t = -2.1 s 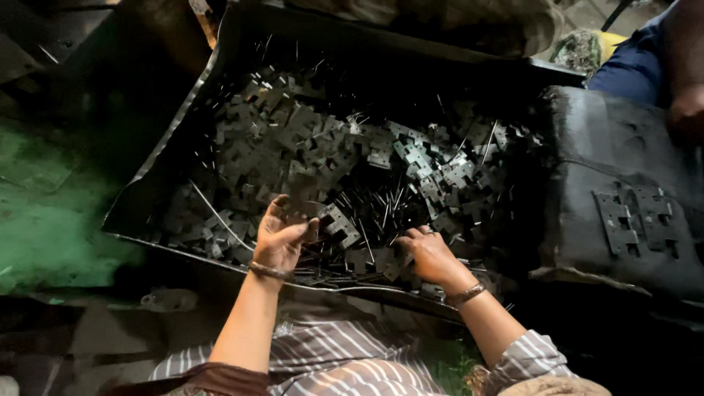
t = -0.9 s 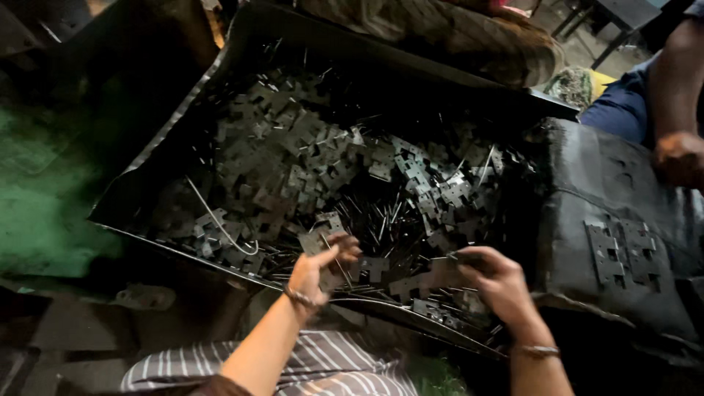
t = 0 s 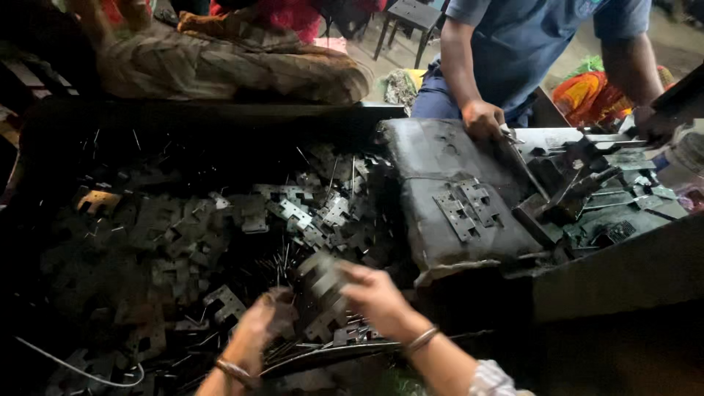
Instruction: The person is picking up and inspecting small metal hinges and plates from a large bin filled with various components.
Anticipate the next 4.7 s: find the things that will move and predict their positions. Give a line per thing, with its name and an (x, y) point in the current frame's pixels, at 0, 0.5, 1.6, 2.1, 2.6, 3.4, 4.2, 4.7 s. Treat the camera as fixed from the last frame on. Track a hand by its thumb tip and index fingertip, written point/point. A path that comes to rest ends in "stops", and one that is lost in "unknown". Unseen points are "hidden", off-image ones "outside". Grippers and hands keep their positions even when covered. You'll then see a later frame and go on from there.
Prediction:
notched metal hinge plate: (319, 280) (471, 193) hidden hidden hidden hidden hidden hidden
notched metal hinge plate: (328, 280) (473, 195) hidden hidden hidden hidden hidden hidden
notched metal hinge plate: hidden hidden (347, 297) (327, 292) (244, 330) (274, 303) (475, 189) hidden
left hand: (268, 295)/(275, 287) (237, 328)/(203, 311) (230, 323)/(226, 315) (237, 315)/(229, 309) (238, 304)/(249, 296) (188, 286)/(152, 283) (205, 342)/(207, 320) (182, 364)/(162, 336)
right hand: (343, 289)/(332, 266) (479, 197)/(471, 186) (348, 307)/(338, 294) (333, 292)/(328, 284) (318, 314)/(305, 307) (298, 307)/(289, 283) (468, 208)/(466, 187) (286, 342)/(278, 320)

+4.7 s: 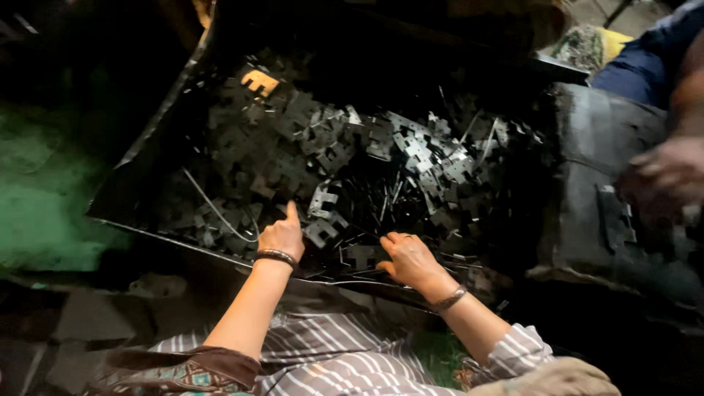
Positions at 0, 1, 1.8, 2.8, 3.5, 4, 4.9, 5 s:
notched metal hinge plate: (322, 200) (252, 216) (362, 240) (386, 248) (660, 209) (629, 223) stops
thin metal hinge pin: hidden (368, 227) (468, 233) (385, 232) hidden hidden hidden hidden
notched metal hinge plate: hidden hidden hidden hidden (329, 230) (305, 211) (376, 258) (374, 256)
left hand: (295, 235)/(289, 206) (226, 193)/(239, 177) (359, 243)/(373, 235) (374, 223)/(398, 225) (323, 241)/(316, 233) (279, 203)/(291, 201) (364, 253)/(369, 250) (360, 256)/(369, 252)
right hand: (381, 262)/(381, 240) (382, 239)/(379, 233) (481, 247)/(485, 238) (405, 248)/(404, 220) (635, 212)/(637, 196) (428, 312)/(410, 289) (442, 269)/(423, 259) (441, 246)/(437, 240)

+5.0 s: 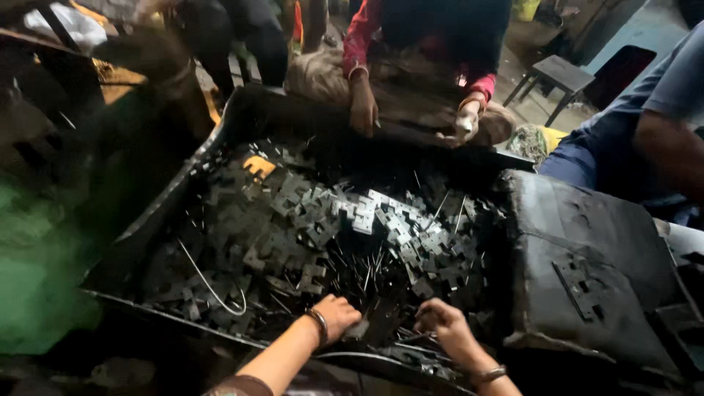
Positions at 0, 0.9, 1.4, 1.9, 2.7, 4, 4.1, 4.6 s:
notched metal hinge plate: (356, 328) (348, 336) hidden hidden (517, 283) hidden hidden hidden
notched metal hinge plate: (427, 320) (452, 325) hidden hidden (517, 283) hidden hidden hidden
notched metal hinge plate: hidden hidden hidden hidden hidden (430, 312) (438, 311) (400, 283)
left hand: (343, 328)/(352, 324) (334, 334)/(340, 330) (348, 374)/(352, 350) (343, 326)/(341, 316) (331, 301)/(325, 278) (346, 311)/(343, 304) (340, 309)/(337, 301) (342, 283)/(353, 275)
right hand: (419, 314)/(415, 309) (459, 309)/(442, 302) (426, 309)/(421, 291) (424, 278)/(423, 258) (507, 291)/(510, 274) (432, 312)/(435, 301) (438, 313)/(440, 305) (403, 293)/(406, 261)

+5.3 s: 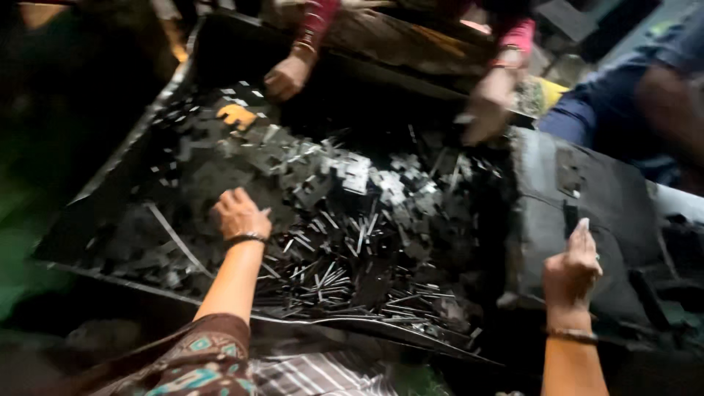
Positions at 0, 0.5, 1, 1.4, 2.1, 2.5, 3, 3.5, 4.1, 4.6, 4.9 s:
notched metal hinge plate: (572, 218) (560, 253) hidden hidden hidden hidden hidden hidden hidden hidden hidden
notched metal hinge plate: (572, 218) (560, 253) hidden hidden hidden hidden hidden hidden hidden hidden hidden
notched metal hinge plate: hidden (323, 242) (319, 276) (292, 251) (327, 251) (318, 252) (339, 268) (352, 278) (421, 260) (370, 285) (365, 299)
notched metal hinge plate: hidden hidden hidden (403, 299) (401, 306) (414, 293) (419, 263) (381, 260) (425, 264) (378, 294) hidden
left hand: (270, 208)/(238, 190) (301, 249)/(309, 239) (316, 283)/(316, 271) (266, 233)/(295, 238) (317, 245)/(315, 237) (304, 249)/(306, 242) (356, 276)/(359, 268) (373, 287)/(368, 272) (393, 269)/(386, 254) (353, 251)/(370, 254) (352, 252)/(376, 262)
right hand: (564, 246)/(574, 219) (417, 248)/(420, 222) (421, 266)/(416, 247) (414, 289)/(409, 283) (410, 328)/(409, 306) (440, 299)/(433, 288) (415, 254)/(423, 227) (384, 259)/(389, 229) (435, 272)/(430, 248) (386, 308)/(382, 281) (416, 307)/(404, 299)

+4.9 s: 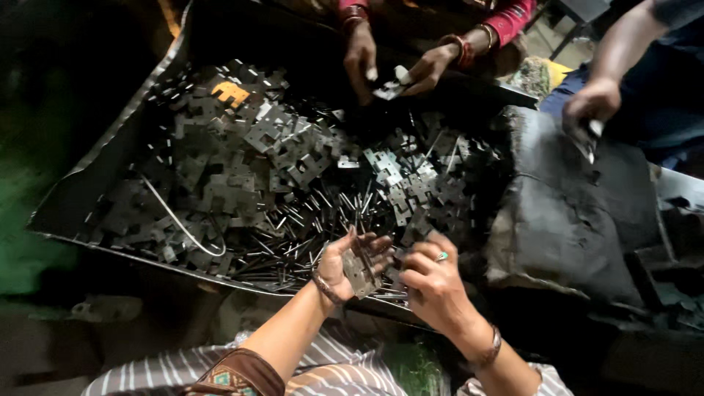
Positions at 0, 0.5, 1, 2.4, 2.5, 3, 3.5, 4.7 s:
notched metal hinge plate: (361, 272) (408, 239) (566, 214) hidden hidden hidden hidden hidden
notched metal hinge plate: hidden hidden hidden (296, 232) (309, 236) (381, 240) (563, 208) (568, 221)
notched metal hinge plate: hidden hidden hidden (413, 243) (397, 238) (383, 242) (570, 210) (571, 223)
left hand: (349, 225)/(372, 235) (394, 229)/(407, 239) (348, 270)/(354, 249) (314, 235)/(316, 229) (325, 242)/(328, 221) (312, 238)/(303, 228) (239, 203)/(213, 195) (296, 239)/(295, 243)
right hand: (411, 279)/(399, 270) (422, 262)/(419, 234) (566, 226)/(571, 201) (419, 251)/(417, 235) (401, 251)/(403, 231) (401, 248)/(400, 221) (554, 241)/(563, 211) (416, 192)/(422, 189)

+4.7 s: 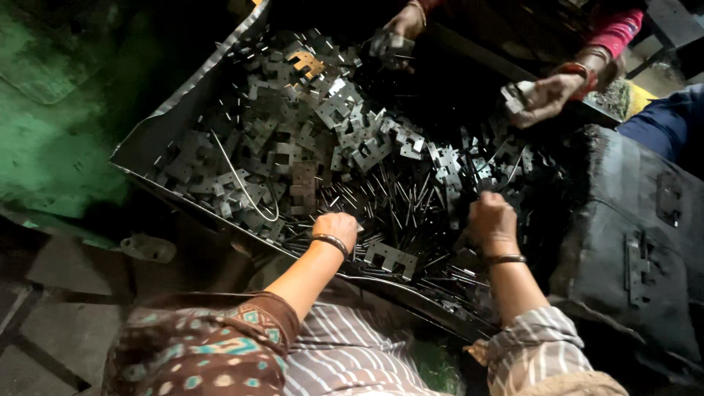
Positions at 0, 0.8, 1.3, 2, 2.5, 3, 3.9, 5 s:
notched metal hinge plate: (354, 225) (388, 260) (396, 262) (355, 301) (326, 339) (328, 324) (672, 301) hidden
notched metal hinge plate: (475, 229) (439, 247) (403, 267) (361, 308) (330, 343) (337, 331) (672, 301) hidden
left hand: (348, 226)/(345, 229) (373, 228)/(397, 230) (395, 250)/(396, 248) (363, 297)/(368, 277) (333, 325)/(341, 298) (311, 340)/(320, 309) (264, 242)/(259, 229) (217, 246)/(234, 240)
right hand: (474, 205)/(480, 203) (443, 269)/(446, 246) (413, 285)/(415, 253) (376, 327)/(377, 305) (351, 359)/(342, 333) (351, 352)/(351, 319) (650, 313)/(667, 295) (261, 218)/(254, 200)

